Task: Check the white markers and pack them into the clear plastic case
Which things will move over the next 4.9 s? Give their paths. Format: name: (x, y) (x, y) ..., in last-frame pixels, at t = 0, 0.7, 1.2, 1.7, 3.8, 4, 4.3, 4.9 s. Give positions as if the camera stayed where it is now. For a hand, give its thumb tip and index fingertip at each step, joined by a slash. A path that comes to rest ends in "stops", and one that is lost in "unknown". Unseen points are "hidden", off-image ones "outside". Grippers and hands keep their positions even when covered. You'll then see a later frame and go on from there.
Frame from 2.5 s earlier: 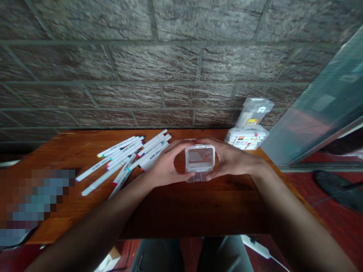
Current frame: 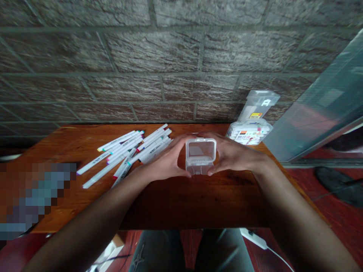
white marker with green ends: hidden hidden hidden hidden (161, 145) (157, 142) (177, 139) (195, 134)
left hand: (193, 177)/(198, 137) (193, 177)/(197, 137) (193, 177)/(198, 137) (192, 177)/(197, 137) (161, 128)/(158, 137) (149, 115)/(154, 125) (158, 124)/(161, 128) (168, 133)/(173, 132)

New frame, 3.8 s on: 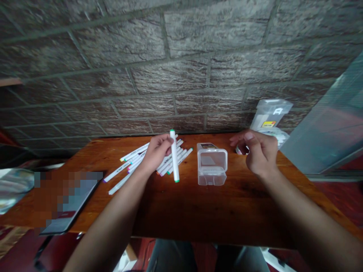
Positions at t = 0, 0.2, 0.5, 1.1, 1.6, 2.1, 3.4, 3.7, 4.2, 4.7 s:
white marker with green ends: (175, 156) (172, 153) (189, 150) (206, 145) (207, 144) (204, 144) (209, 146) (206, 149) (201, 147) (205, 149)
left hand: (175, 141)/(172, 149) (166, 130)/(169, 139) (173, 138)/(175, 141) (182, 145)/(186, 144) (183, 145)/(186, 144) (181, 146)/(183, 143) (189, 148)/(195, 147) (192, 149)/(192, 147) (184, 145)/(190, 145) (189, 149)/(192, 148)

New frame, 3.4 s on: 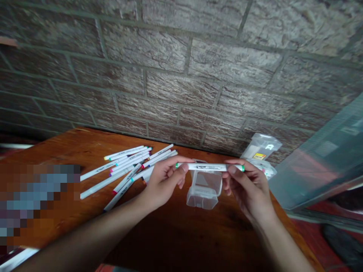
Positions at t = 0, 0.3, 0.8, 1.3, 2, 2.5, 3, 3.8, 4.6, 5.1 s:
white marker with green ends: (210, 167) (205, 169) (202, 167) (205, 170) (206, 170) (206, 169) (206, 167) (206, 163) stops
left hand: (189, 165)/(195, 164) (192, 166)/(192, 164) (185, 160)/(191, 161) (189, 165)/(191, 164) (192, 167)/(192, 165) (191, 166)/(193, 164) (189, 163)/(193, 161) (184, 156)/(191, 155) (179, 155)/(189, 153) (182, 156)/(190, 154)
right hand: (230, 166)/(227, 163) (220, 173)/(218, 169) (223, 169)/(217, 167) (222, 171)/(220, 168) (221, 171)/(219, 166) (221, 170)/(219, 164) (222, 169)/(219, 163) (229, 163)/(222, 159) (233, 162)/(223, 159) (227, 164)/(222, 159)

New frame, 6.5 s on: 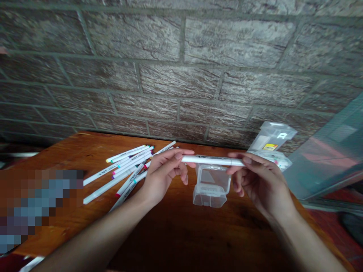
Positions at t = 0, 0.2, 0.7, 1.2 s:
left hand: (183, 155)/(194, 152) (182, 155)/(194, 152) (183, 154)/(193, 153) (195, 161)/(197, 159)
right hand: (241, 158)/(229, 155) (243, 157)/(229, 154) (244, 155)/(233, 154) (228, 165)/(228, 158)

